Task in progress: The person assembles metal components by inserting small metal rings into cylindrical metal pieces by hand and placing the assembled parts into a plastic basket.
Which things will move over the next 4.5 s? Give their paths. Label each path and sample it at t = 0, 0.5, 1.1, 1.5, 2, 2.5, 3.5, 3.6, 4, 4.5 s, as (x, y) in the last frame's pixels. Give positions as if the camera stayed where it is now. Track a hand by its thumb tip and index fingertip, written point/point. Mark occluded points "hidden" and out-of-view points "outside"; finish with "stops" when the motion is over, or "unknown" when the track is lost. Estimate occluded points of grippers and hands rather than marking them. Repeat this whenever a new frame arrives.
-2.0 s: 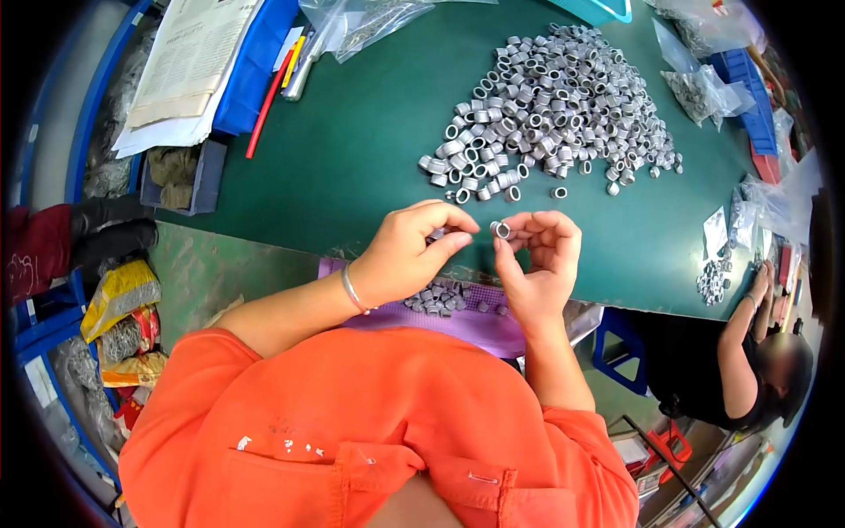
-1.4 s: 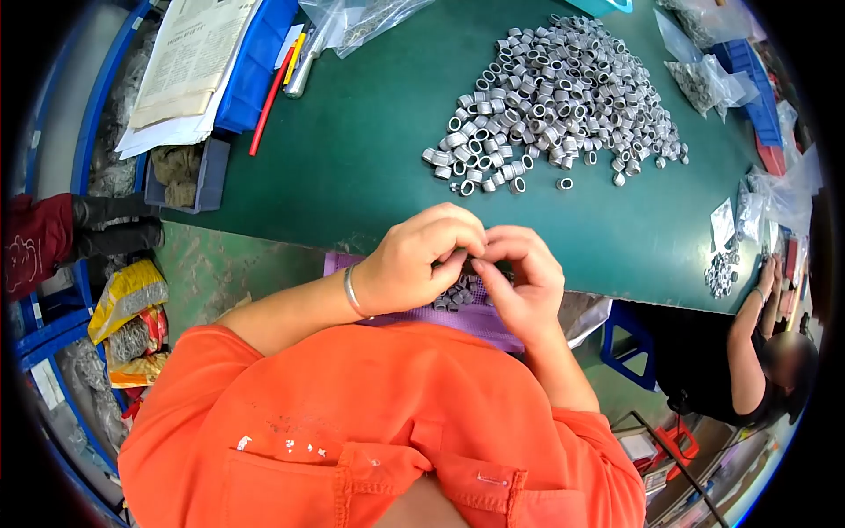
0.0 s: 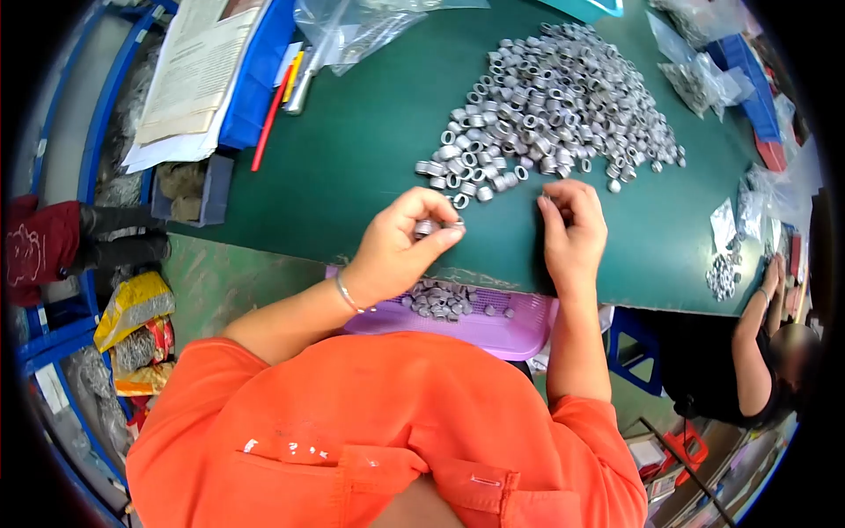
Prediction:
grey metal ring: (519, 238) (470, 289) hidden hidden hidden hidden hidden hidden hidden hidden
grey metal ring: (456, 226) (460, 223) (466, 220) (436, 228) (435, 220) (450, 285) hidden hidden hidden hidden
grey metal ring: hidden hidden (500, 219) (492, 257) (475, 208) (476, 279) hidden hidden hidden hidden
grey metal ring: hidden hidden hidden hidden hidden hidden (481, 218) (471, 228) (471, 236) (470, 237)
grey metal ring: (424, 228) (430, 222) (437, 215) hidden hidden hidden (401, 224) (422, 238) (420, 243) hidden
left hand: (455, 235)/(449, 215) (447, 280)/(453, 272) (460, 222)/(464, 205) (434, 231)/(444, 213) (423, 223)/(435, 204) (438, 280)/(446, 272) (441, 227)/(441, 203) (462, 247)/(463, 221) (465, 249)/(463, 230) (456, 233)/(463, 224)
right hand: (542, 204)/(549, 188) (499, 274)/(483, 276) (511, 221)/(503, 207) (507, 246)/(503, 242) (475, 217)/(476, 193) (486, 268)/(482, 260) (480, 231)/(501, 195) (475, 242)/(503, 203) (471, 250)/(501, 211) (471, 249)/(488, 217)

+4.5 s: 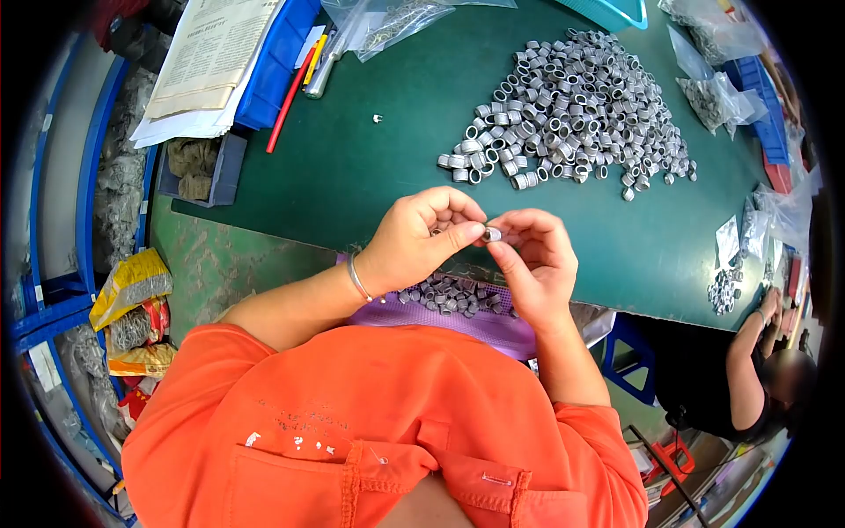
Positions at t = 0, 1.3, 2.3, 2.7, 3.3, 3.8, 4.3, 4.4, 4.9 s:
grey metal ring: (491, 234) (466, 313) (495, 325) hidden hidden hidden hidden hidden hidden
grey metal ring: hidden hidden hidden (475, 307) (471, 317) (472, 315) (485, 324) hidden hidden
left hand: (477, 229)/(485, 221) (435, 299)/(445, 288) (410, 322)/(415, 318) (437, 309)/(448, 298) (453, 328)/(457, 322) (456, 326)/(456, 321) (428, 313)/(432, 308) (420, 306)/(434, 292) (424, 303)/(427, 300)
right hand: (491, 246)/(510, 215) (469, 324)/(468, 308) (513, 329)/(501, 315) (475, 316)/(480, 303) (471, 325)/(490, 296) (476, 321)/(480, 296) (496, 321)/(482, 307) (500, 313)/(483, 297) (476, 314)/(467, 304)

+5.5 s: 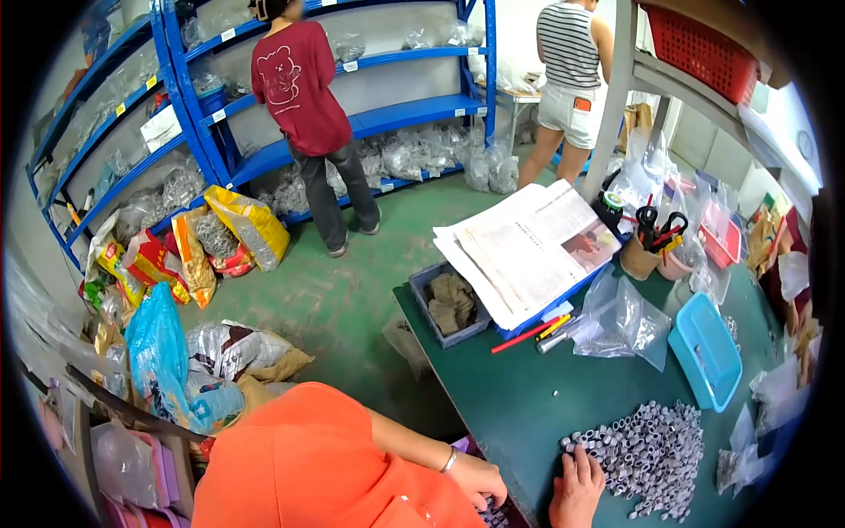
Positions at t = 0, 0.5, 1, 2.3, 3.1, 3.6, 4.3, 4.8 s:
grey metal ring: hidden hidden hidden hidden hidden (568, 490) (562, 506) (538, 504)
left hand: (478, 508)/(494, 504) (535, 487)/(561, 464) (543, 483)/(553, 471) (542, 477)/(548, 470) (543, 473)/(552, 467) (533, 462)/(543, 461) (533, 465)/(543, 464) (532, 510)/(543, 497)
right hand: (565, 478)/(571, 455) (561, 488)/(573, 472) (561, 486)/(572, 473) (564, 487)/(574, 476) (558, 490)/(569, 475) (577, 511)/(589, 499) (565, 506)/(570, 497) (542, 509)/(547, 509)

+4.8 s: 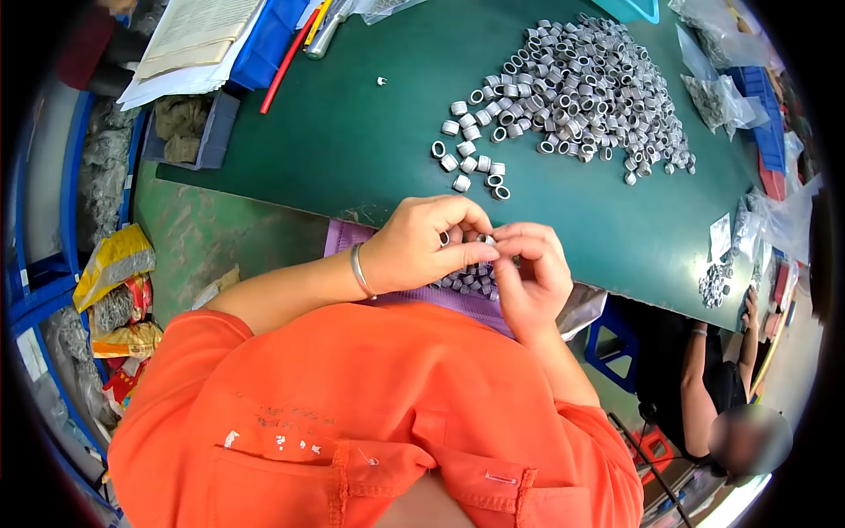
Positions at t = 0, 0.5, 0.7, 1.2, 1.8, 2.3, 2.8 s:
grey metal ring: (500, 193) (504, 202) (498, 219) (485, 229) hidden hidden hidden
grey metal ring: (444, 239) (421, 239) (431, 229) (433, 224) (426, 225) (420, 227) hidden
left hand: (484, 258)/(483, 230) (455, 253)/(459, 240) (470, 233)/(469, 220) (471, 237)/(474, 218) (461, 261)/(463, 256) (459, 232)/(459, 218) (423, 185)/(430, 178)
right hand: (499, 245)/(504, 243) (498, 208)/(512, 198) (490, 226)/(502, 216) (478, 247)/(503, 220) (511, 233)/(511, 232) (491, 204)/(527, 184) (502, 175)/(506, 160)

